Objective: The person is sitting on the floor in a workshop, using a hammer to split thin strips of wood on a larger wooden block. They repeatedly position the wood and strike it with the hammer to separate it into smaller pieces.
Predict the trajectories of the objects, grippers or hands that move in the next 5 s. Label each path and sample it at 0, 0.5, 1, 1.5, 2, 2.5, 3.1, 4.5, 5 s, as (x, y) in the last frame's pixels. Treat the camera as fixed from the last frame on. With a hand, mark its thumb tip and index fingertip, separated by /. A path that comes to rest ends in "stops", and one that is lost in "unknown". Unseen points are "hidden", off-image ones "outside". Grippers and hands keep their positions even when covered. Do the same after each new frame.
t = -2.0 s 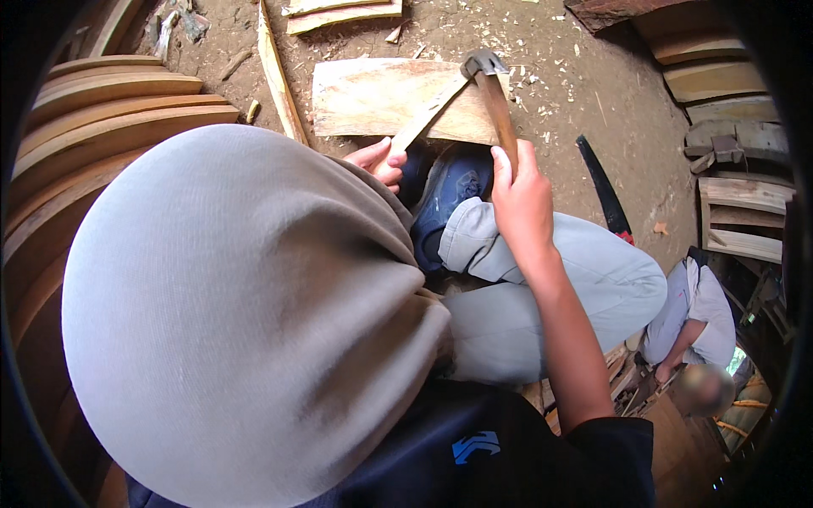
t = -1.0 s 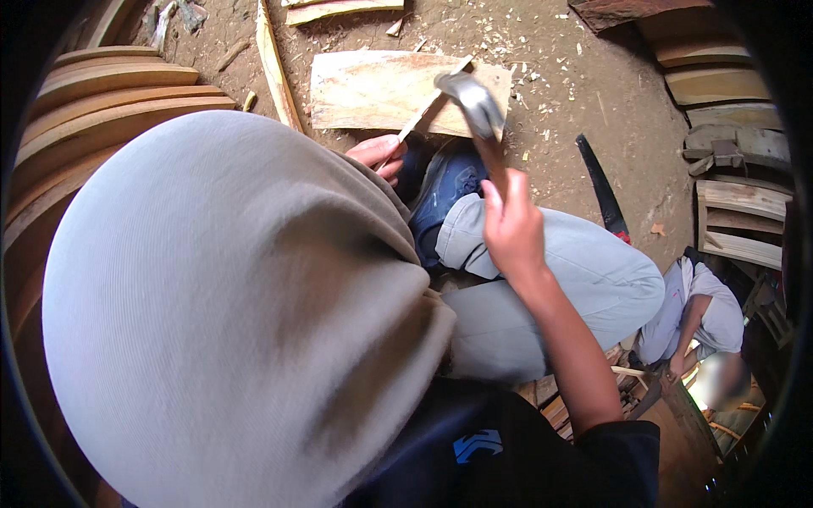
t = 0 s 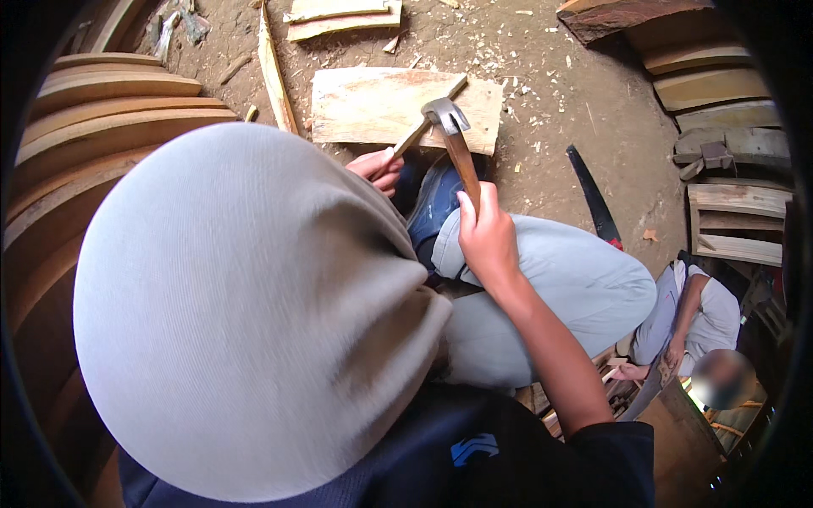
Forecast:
claw hammer with wooden handle: (460, 155) (497, 149) (478, 150) (467, 115) (468, 124) stops
thin wood strip: (422, 126) (425, 124) (424, 134) (425, 32) (532, 28) hidden hidden outside outside
left hand: (394, 152)/(393, 168) (401, 156)/(395, 168) (391, 151)/(387, 171) (367, 51)/(369, 96) (520, 8)/(437, 38) unknown
right hand: (463, 197)/(475, 192) (481, 197)/(497, 190) (481, 194)/(494, 189) (488, 155)/(502, 135) (594, 60)/(585, 54) unknown

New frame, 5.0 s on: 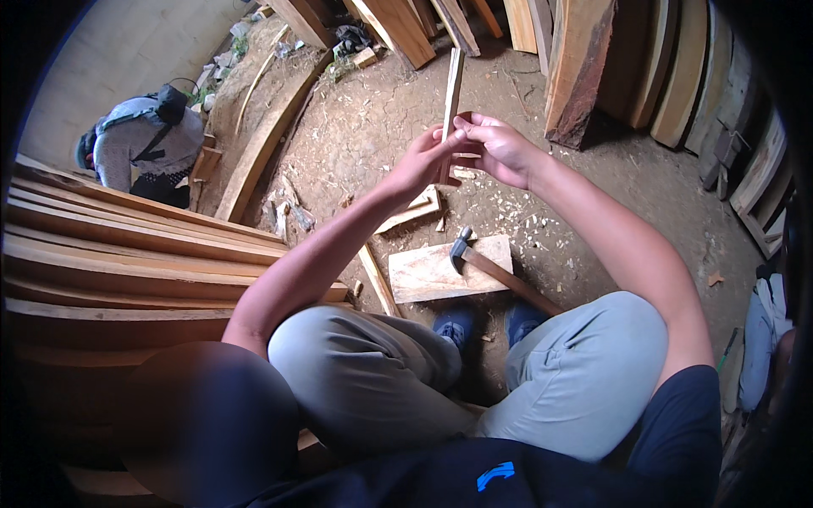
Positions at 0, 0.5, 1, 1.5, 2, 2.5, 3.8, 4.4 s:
claw hammer with wooden handle: (495, 271) (495, 271) (533, 260) (534, 223) (509, 253) (498, 251) (533, 203) (522, 163)
thin wood strip: (451, 108) (448, 207) (451, 246) (464, 265) (454, 284) (456, 288) (369, 209) (458, 216)
wide pale wooden block: (450, 268) (450, 268) (450, 268) (450, 268) (450, 268) (450, 268) (467, 242) (458, 220)
left hand: (461, 131)/(471, 134) (432, 222)/(424, 229) (426, 256)/(422, 274) (443, 278)/(435, 288) (440, 309)/(426, 328) (445, 310)/(440, 320) (389, 227)/(391, 242) (452, 240)/(451, 255)
right hand: (456, 121)/(447, 125) (520, 295)/(521, 263) (566, 281)/(559, 268) (562, 250)/(559, 233) (543, 271)/(539, 257) (533, 264)/(527, 250) (515, 237)/(532, 228) (536, 193)/(542, 189)

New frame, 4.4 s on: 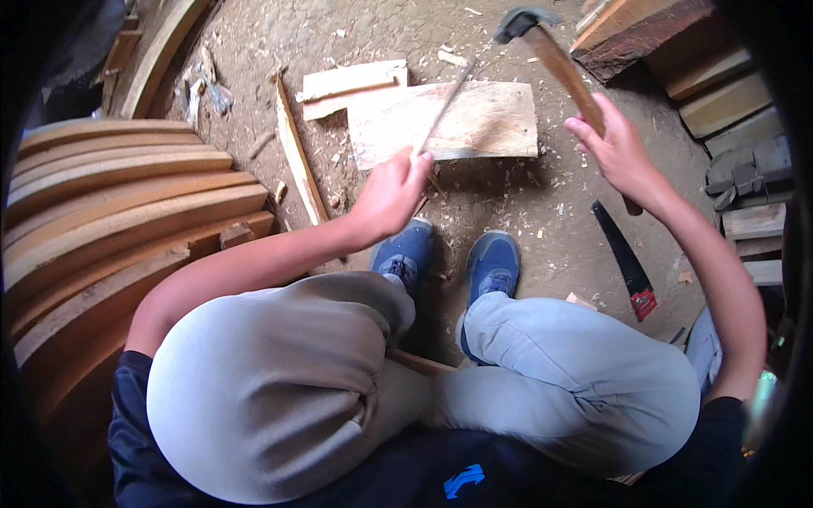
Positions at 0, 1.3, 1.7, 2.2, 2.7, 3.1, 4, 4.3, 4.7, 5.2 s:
claw hammer with wooden handle: (565, 76) (508, 126) (528, 102) (490, 137) (496, 148) (490, 149) (518, 131) (531, 109) (513, 119) (520, 109)
thin wood strip: (441, 114) (441, 140) (444, 126) (436, 140) (439, 137) (438, 140) (443, 135) (448, 126) (446, 131) (449, 125)
left hand: (427, 150)/(418, 167) (429, 169)/(428, 190) (429, 167)/(428, 188) (428, 167)/(426, 186) (433, 166)/(428, 187) (434, 169)/(428, 188) (436, 166)/(430, 187) (437, 165)/(433, 188) (433, 159)/(433, 185) (433, 159)/(431, 185)
right hand: (570, 122)/(575, 119) (533, 164)/(549, 156) (531, 161)/(545, 155) (523, 174)/(537, 166) (523, 178)/(537, 167) (524, 183)/(536, 169) (526, 174)/(538, 166) (541, 151)/(549, 146) (544, 130)/(552, 129) (541, 134)/(550, 134)

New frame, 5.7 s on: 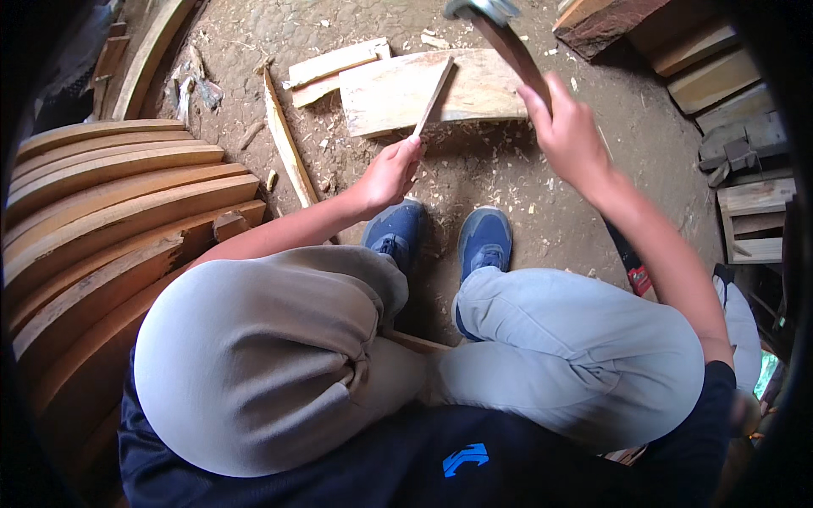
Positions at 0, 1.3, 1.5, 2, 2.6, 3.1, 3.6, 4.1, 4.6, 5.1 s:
claw hammer with wooden handle: (517, 56) (489, 91) (481, 107) (512, 70) (526, 67) (533, 115) stops
thin wood strip: (432, 102) (428, 107) (427, 114) (428, 105) (436, 109) (446, 145) (453, 167) (453, 167) (457, 171) (463, 177)
left hand: (418, 141)/(417, 167) (417, 141)/(417, 166) (418, 140)/(415, 167) (407, 132)/(406, 165) (414, 145)/(406, 165) (433, 165)/(419, 176) (446, 179)/(425, 190) (448, 174)/(425, 195) (452, 179)/(428, 192) (454, 184)/(431, 204)
right hand: (520, 100)/(530, 95) (509, 134)/(520, 129) (510, 134)/(522, 126) (516, 113)/(518, 113) (533, 101)/(546, 98) (489, 147)/(488, 115) (490, 163)/(493, 154) (485, 171)/(487, 160) (488, 170)/(489, 163) (492, 169)/(492, 167)

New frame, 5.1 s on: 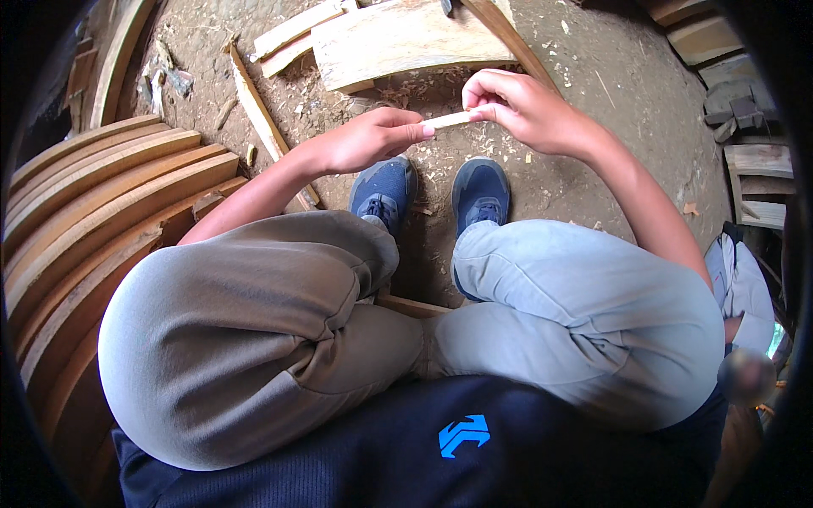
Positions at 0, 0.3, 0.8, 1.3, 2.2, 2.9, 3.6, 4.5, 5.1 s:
thin wood strip: (446, 121) (446, 119) (449, 151) (449, 138) (448, 115) (449, 127) (435, 88) (412, 75) (413, 75)
left hand: (436, 129)/(414, 153) (432, 126)/(413, 151) (416, 156)/(395, 176) (413, 147)/(391, 167) (406, 128)/(401, 149) (409, 133)/(401, 156) (393, 108)/(371, 135) (384, 90)/(376, 125) (388, 89)/(375, 127)
right hand: (478, 110)/(479, 108) (475, 107)/(478, 105) (542, 9)/outside (504, 142)/(487, 114) (505, 90)/(488, 78) (505, 117)/(503, 113) (524, 77)/(531, 67) (529, 88)/(528, 74) (525, 94)/(523, 84)

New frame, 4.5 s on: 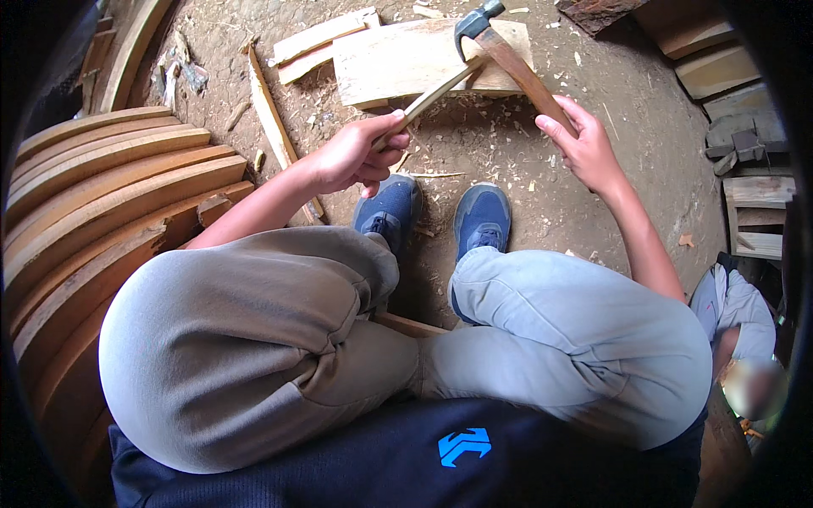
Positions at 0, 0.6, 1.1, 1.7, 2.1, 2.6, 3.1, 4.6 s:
claw hammer with wooden handle: (520, 74) (518, 76) (510, 77) (510, 79) (538, 82) (535, 69) (512, 76) (500, 64)
left hand: (401, 110)/(390, 144) (405, 110)/(390, 146) (408, 110)/(392, 144) (412, 112)/(393, 144) (414, 114)/(400, 143) (409, 115)/(398, 137) (411, 123)/(402, 140) (415, 103)/(404, 137)
right hand: (540, 120)/(540, 105) (536, 125)/(535, 115) (528, 134)/(537, 114) (526, 138)/(535, 120) (545, 142)/(538, 117) (560, 130)/(548, 106) (539, 135)/(541, 110) (543, 125)/(539, 112)

